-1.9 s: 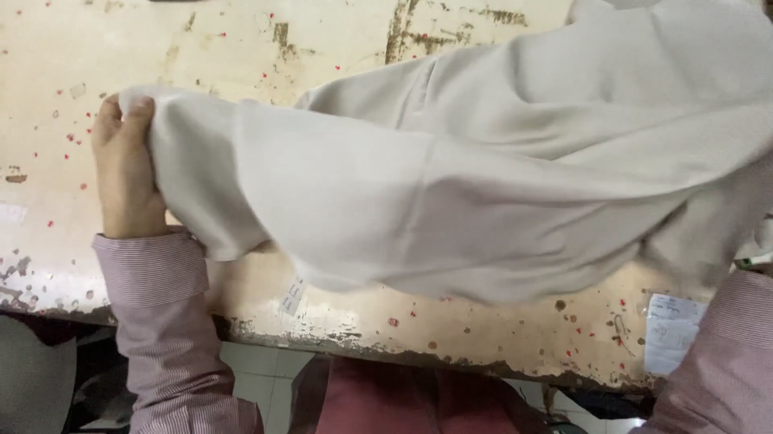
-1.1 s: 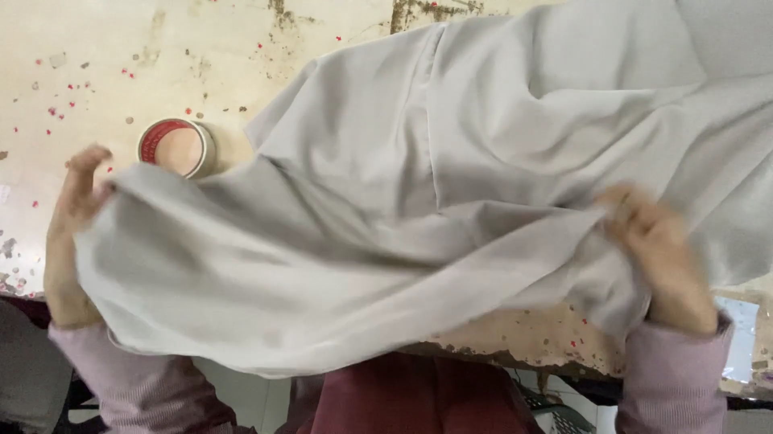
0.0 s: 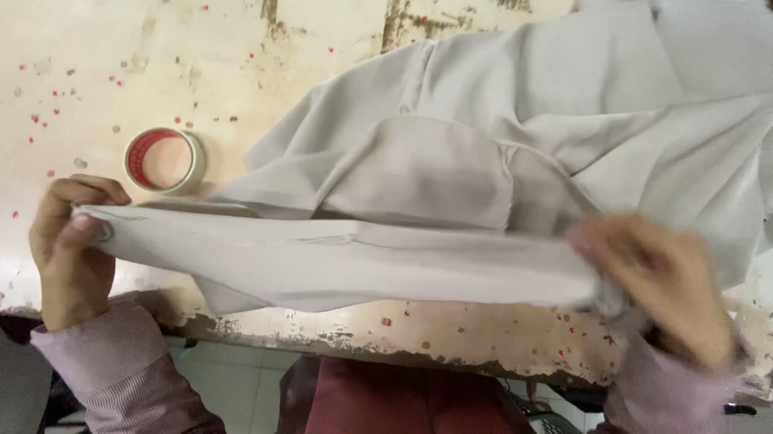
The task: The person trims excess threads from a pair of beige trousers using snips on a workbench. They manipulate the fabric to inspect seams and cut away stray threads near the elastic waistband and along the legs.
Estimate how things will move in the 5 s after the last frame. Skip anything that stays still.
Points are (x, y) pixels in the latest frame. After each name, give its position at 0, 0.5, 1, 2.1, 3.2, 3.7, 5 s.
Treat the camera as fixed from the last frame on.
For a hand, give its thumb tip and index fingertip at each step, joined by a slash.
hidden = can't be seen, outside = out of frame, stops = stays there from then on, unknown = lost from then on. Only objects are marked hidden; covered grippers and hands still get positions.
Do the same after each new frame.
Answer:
beige trousers: (495, 175) (506, 176) (487, 203) (454, 213) (478, 208) (470, 210) (505, 197)
left hand: (97, 214)/(102, 212) (127, 176)/(114, 176) (200, 260)/(204, 250) (253, 255)/(269, 241) (354, 291)/(349, 290) (322, 314)/(306, 299) (438, 275)/(437, 250)
right hand: (583, 246)/(576, 234) (581, 181)/(585, 173) (646, 258)/(645, 244) (369, 254)/(366, 243) (366, 301)/(365, 303) (476, 249)/(472, 246) (451, 263)/(459, 269)

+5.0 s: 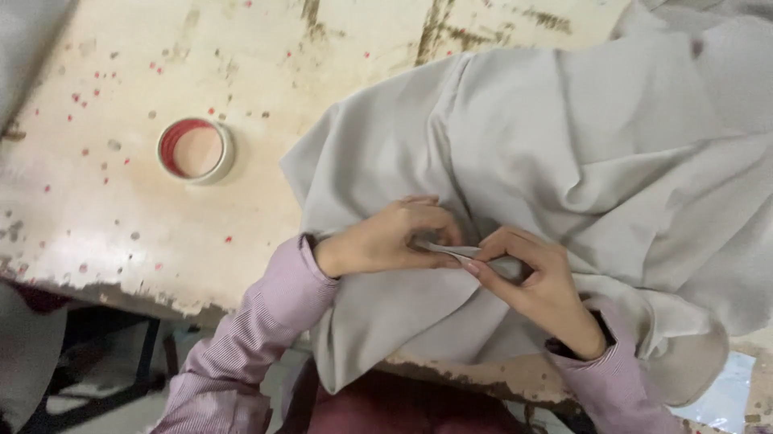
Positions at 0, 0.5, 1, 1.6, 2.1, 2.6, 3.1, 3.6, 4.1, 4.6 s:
beige trousers: (531, 199) (557, 198) (560, 196) (555, 194) (568, 194) (597, 199) (598, 201) (597, 202) (583, 190) (594, 188)
left hand: (459, 268)/(460, 244) (442, 227)/(448, 232) (414, 224)/(422, 222) (403, 191)/(407, 186) (383, 192)/(391, 182) (475, 237)/(477, 221) (419, 185)/(425, 176) (392, 194)/(385, 220) (336, 133)/(353, 135) (418, 201)/(406, 220)
right hand: (472, 259)/(479, 265) (513, 231)/(513, 229) (556, 217)/(554, 227) (581, 227)/(587, 222) (595, 245)/(600, 246) (483, 237)/(488, 212) (555, 260)/(568, 228) (577, 287)/(553, 282) (507, 240)/(501, 233) (535, 267)/(535, 257)

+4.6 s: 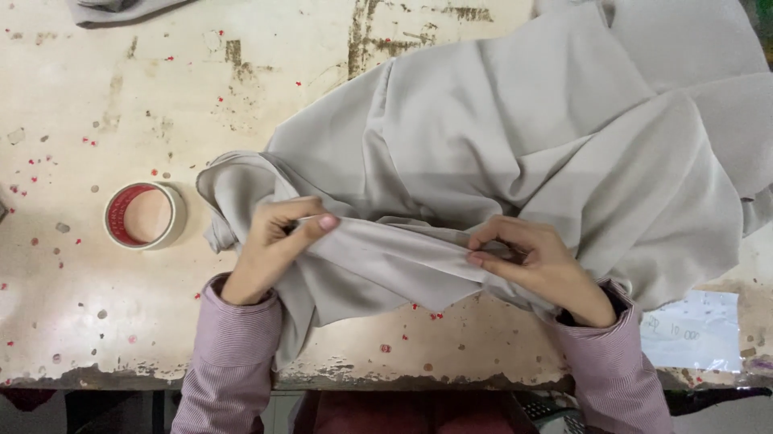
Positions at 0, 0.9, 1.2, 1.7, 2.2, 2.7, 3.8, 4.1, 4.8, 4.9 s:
beige trousers: (501, 169) (500, 164) (493, 165) (488, 161) (519, 178) (541, 196) (477, 174) (469, 173) (436, 173) (432, 172)
green thread snips: hidden hidden hidden hidden (766, 247) hidden (462, 264) (463, 258) (440, 236) (422, 247)
left hand: (338, 219)/(333, 239) (307, 217)/(308, 207) (290, 218)/(286, 222) (292, 236)/(279, 238) (416, 251)/(418, 248) (394, 239)/(405, 229) (406, 286)/(404, 290) (393, 296)/(396, 267) (397, 268)/(390, 260) (394, 270)/(386, 263)
right hand: (468, 256)/(467, 246) (526, 232)/(528, 215) (527, 254)/(539, 244) (549, 260)/(552, 251) (456, 262)/(445, 242) (754, 239)/(771, 221) (435, 280)/(459, 279) (421, 270)/(420, 261) (447, 265)/(440, 234) (434, 271)/(433, 239)

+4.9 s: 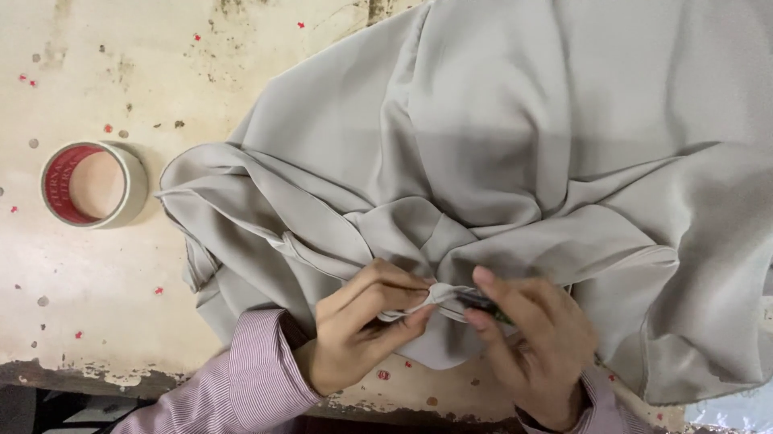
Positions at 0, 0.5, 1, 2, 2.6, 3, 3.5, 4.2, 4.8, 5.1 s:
green thread snips: (483, 306) (455, 292) (453, 295) (450, 297) (455, 289) (465, 301) (462, 296) (464, 300) (474, 307) (500, 328)
left hand: (431, 312)/(422, 301) (425, 303)/(414, 297) (425, 300)/(414, 297) (423, 303)/(411, 303) (433, 301)/(421, 298) (429, 297)/(419, 294) (432, 303)/(424, 295) (431, 299)/(421, 296) (437, 309)/(428, 305) (434, 303)/(427, 302)
right hand: (476, 309)/(481, 271) (458, 304)/(456, 278) (453, 304)/(452, 278) (453, 301)/(453, 279) (457, 300)/(472, 281) (461, 300)/(473, 280) (455, 301)/(469, 279) (457, 302)/(469, 279) (450, 309)/(468, 281) (457, 316)/(475, 275)

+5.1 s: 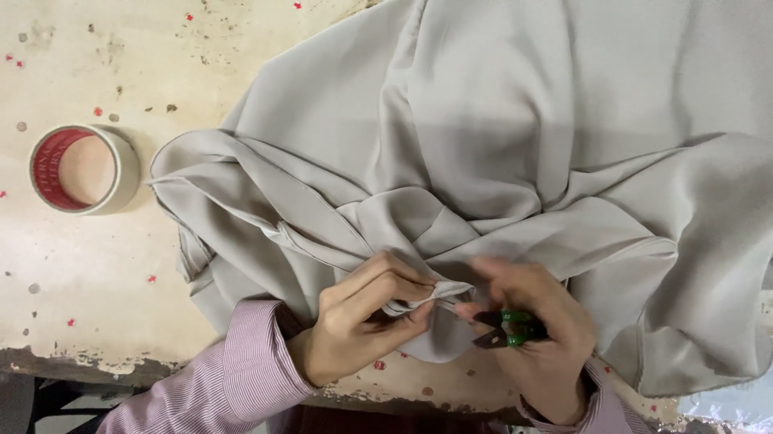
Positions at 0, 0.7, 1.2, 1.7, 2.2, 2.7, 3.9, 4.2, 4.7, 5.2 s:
beige trousers: (495, 193) (501, 197) (494, 197) (496, 199) (497, 200) (496, 199) (498, 199) (496, 198) (495, 199) (542, 184)
green thread snips: (507, 328) (511, 331) (495, 302) (464, 306) (472, 302) (471, 303) (492, 306) (467, 308) (469, 306) (507, 266)
left hand: (435, 299)/(429, 297) (444, 301)/(439, 295) (427, 293)/(415, 296) (428, 295)/(413, 296) (426, 291)/(411, 299) (425, 293)/(408, 304) (426, 297)/(410, 304) (424, 296)/(406, 306) (426, 297)/(408, 307) (439, 290)/(449, 267)
right hand: (459, 311)/(479, 270) (462, 299)/(460, 289) (479, 310)/(504, 278) (452, 306)/(472, 292) (459, 301)/(479, 287) (454, 304)/(477, 290) (464, 303)/(499, 286) (453, 310)/(473, 295) (454, 303)/(475, 294) (495, 286)/(506, 254)

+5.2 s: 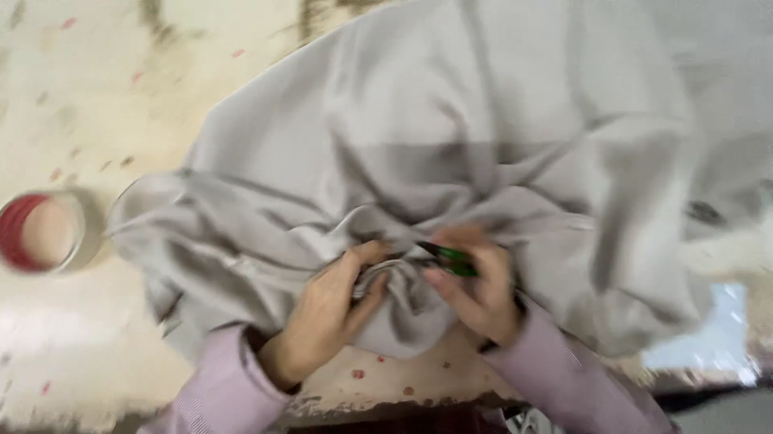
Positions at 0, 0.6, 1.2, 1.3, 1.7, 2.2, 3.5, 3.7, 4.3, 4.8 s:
beige trousers: (453, 181) (501, 204) (617, 293) (578, 300) (528, 336) (489, 295) (415, 222) (410, 226) (427, 215) (419, 205)
green thread snips: (449, 257) (734, 272) (695, 311) stops
left hand: (386, 282)/(392, 261) (413, 315)/(415, 295) (364, 403)/(363, 392) (315, 405)/(316, 395) outside/(194, 396) (185, 296)/(205, 273) (169, 283)/(161, 281) (140, 310)/(158, 318) (367, 384)/(363, 338) (140, 283)/(139, 270)
right hand: (431, 270)/(436, 243) (729, 287)/(752, 269) (382, 427)/(382, 380) (344, 399)/(321, 371) (439, 368)/(438, 355) (422, 376)/(404, 359) (468, 305)/(464, 297) (488, 334)/(485, 316) (416, 355)/(411, 337) (586, 287)/(577, 235)

